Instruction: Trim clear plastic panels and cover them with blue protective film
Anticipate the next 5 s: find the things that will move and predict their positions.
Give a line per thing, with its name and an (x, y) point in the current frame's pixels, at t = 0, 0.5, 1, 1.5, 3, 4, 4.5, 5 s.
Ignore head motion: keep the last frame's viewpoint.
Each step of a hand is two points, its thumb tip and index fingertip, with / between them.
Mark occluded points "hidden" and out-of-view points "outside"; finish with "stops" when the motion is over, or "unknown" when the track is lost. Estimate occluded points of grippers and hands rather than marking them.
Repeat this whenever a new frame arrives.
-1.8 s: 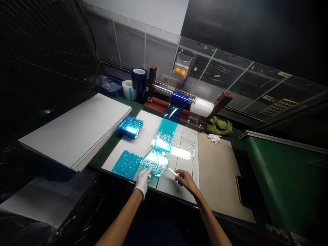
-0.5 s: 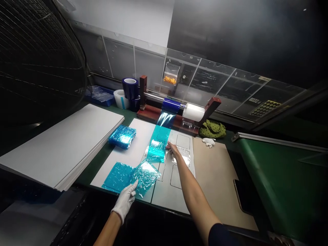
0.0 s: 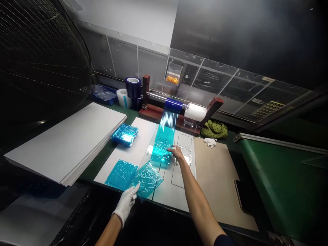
craft knife: hidden hidden (176, 177) (182, 181) (207, 175) (207, 175) (207, 175) hidden
panel covered in blue film: (148, 180) (134, 196) (123, 176) (122, 174) (124, 168) stops
clear film strip with end panel: (185, 156) (185, 156) (185, 156) (185, 156) (183, 188) hidden hidden (177, 204)
left hand: (140, 186)/(139, 188) (125, 207)/(126, 205) (116, 188)/(116, 189) (117, 183)/(117, 189) (183, 197)/(190, 193) unknown
right hand: (168, 149)/(171, 146) (171, 147)/(177, 146) (175, 183)/(174, 184) (183, 187)/(182, 185) (219, 184)/(215, 178) outside (323, 178)/(308, 172) unknown

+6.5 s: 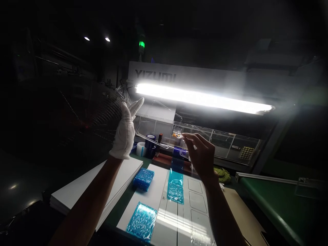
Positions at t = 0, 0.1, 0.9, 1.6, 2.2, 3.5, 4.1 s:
clear plastic panel: (153, 126) (153, 127) (171, 115) (179, 106) (172, 150) (151, 201) (158, 210)
clear plastic panel: (200, 140) (200, 140) (226, 125) (233, 127) (232, 164) (196, 200) (194, 212)
clear plastic sprue: (179, 135) (179, 136) (199, 123) (206, 122) (207, 160) (178, 197) (173, 205)
right hand: (185, 139)/(181, 138) (186, 140)/(182, 138) (205, 129)/(200, 126) (214, 128)/(208, 126) (214, 167)/(210, 164) (190, 203)/(184, 200) (181, 205)/(179, 213)

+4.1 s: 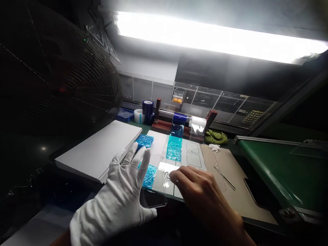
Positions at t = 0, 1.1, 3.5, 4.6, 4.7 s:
craft knife: (225, 178) hidden (225, 172) (183, 218) (185, 217)
clear plastic panel: (150, 181) (138, 181) hidden (171, 224) (172, 223)
clear plastic panel: (192, 181) (184, 181) (210, 156) stops
clear plastic sprue: (168, 176) (160, 175) hidden hidden hidden
left hand: (156, 203)/(148, 152) (139, 199)/(148, 157) unknown
right hand: (178, 176)/(174, 184) (183, 212)/(180, 153) (222, 167)/(218, 168) outside/(174, 230) outside/(176, 232)

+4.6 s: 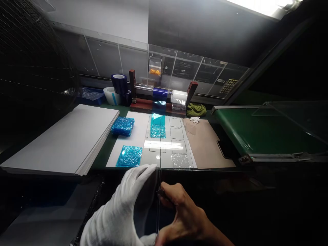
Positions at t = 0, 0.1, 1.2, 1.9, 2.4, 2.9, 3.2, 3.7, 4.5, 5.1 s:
craft knife: (163, 194) (165, 193) (188, 183) (203, 184) (216, 167) (208, 151) stops
clear plastic panel: (151, 204) (152, 202) (156, 175) (166, 172) (161, 158) (181, 164) (187, 160) (177, 147) stops
clear plastic panel: (191, 128) (191, 128) (191, 128) (191, 128) (191, 128) (191, 128) (191, 128) (191, 128) (190, 125) (182, 155)
clear plastic sprue: hidden hidden hidden hidden hidden hidden hidden hidden (184, 123) (191, 145)
left hand: (159, 233)/(156, 167) (158, 230)/(156, 166) (160, 182)/(159, 149) (170, 176)/(176, 148) (173, 157)/(170, 147) (175, 149)/(195, 154) (180, 145)/(198, 146) (165, 162)/(181, 160) (163, 161)/(178, 156) (195, 161)/(177, 141)
right hand: outside/(156, 205) outside/(158, 205) (176, 192)/(175, 183) (194, 183)/(193, 188) (219, 170)/(215, 169) (200, 153)/(200, 141) (194, 167)/(190, 143) (182, 148)/(181, 135) (186, 122)/(185, 122) (195, 139)/(192, 144)

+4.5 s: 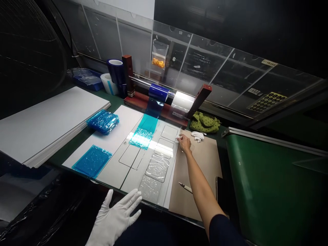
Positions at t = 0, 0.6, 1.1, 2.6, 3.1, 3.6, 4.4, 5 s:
craft knife: (187, 188) (187, 188) (187, 188) (187, 188) (187, 188) (194, 191) (162, 210) (162, 208)
clear plastic panel: (187, 143) (135, 198) (95, 208) (90, 195) (105, 196) (120, 196) (153, 236) (162, 240)
clear plastic sprue: (178, 139) (149, 192) (110, 201) outside hidden hidden hidden hidden
left hand: (112, 191)/(137, 190) (138, 229)/(135, 174) (94, 238)/(109, 191) (62, 198)/(103, 180) unknown
right hand: (180, 138)/(180, 136) (159, 186)/(154, 188) (113, 196)/(110, 200) outside outside (187, 184)/(188, 186) outside outside

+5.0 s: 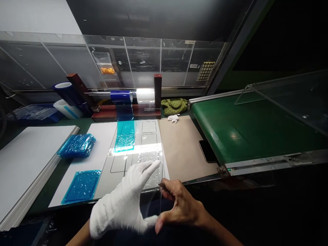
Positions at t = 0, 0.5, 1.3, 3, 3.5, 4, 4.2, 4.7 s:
craft knife: (163, 187) (176, 172) (186, 161) stops
blue film strip with end panel: (125, 142) (125, 142) (125, 142) (125, 142) (121, 147) (116, 153) (114, 156) (107, 209)
clear plastic panel: (151, 191) (153, 186) (148, 174) (148, 142) stops
left hand: (159, 219)/(160, 161) (157, 205)/(156, 157) (148, 171)/(137, 153) unknown
right hand: (153, 242)/(162, 202) (160, 222)/(179, 200) (148, 186)/(154, 159) (159, 135)/(158, 134) unknown

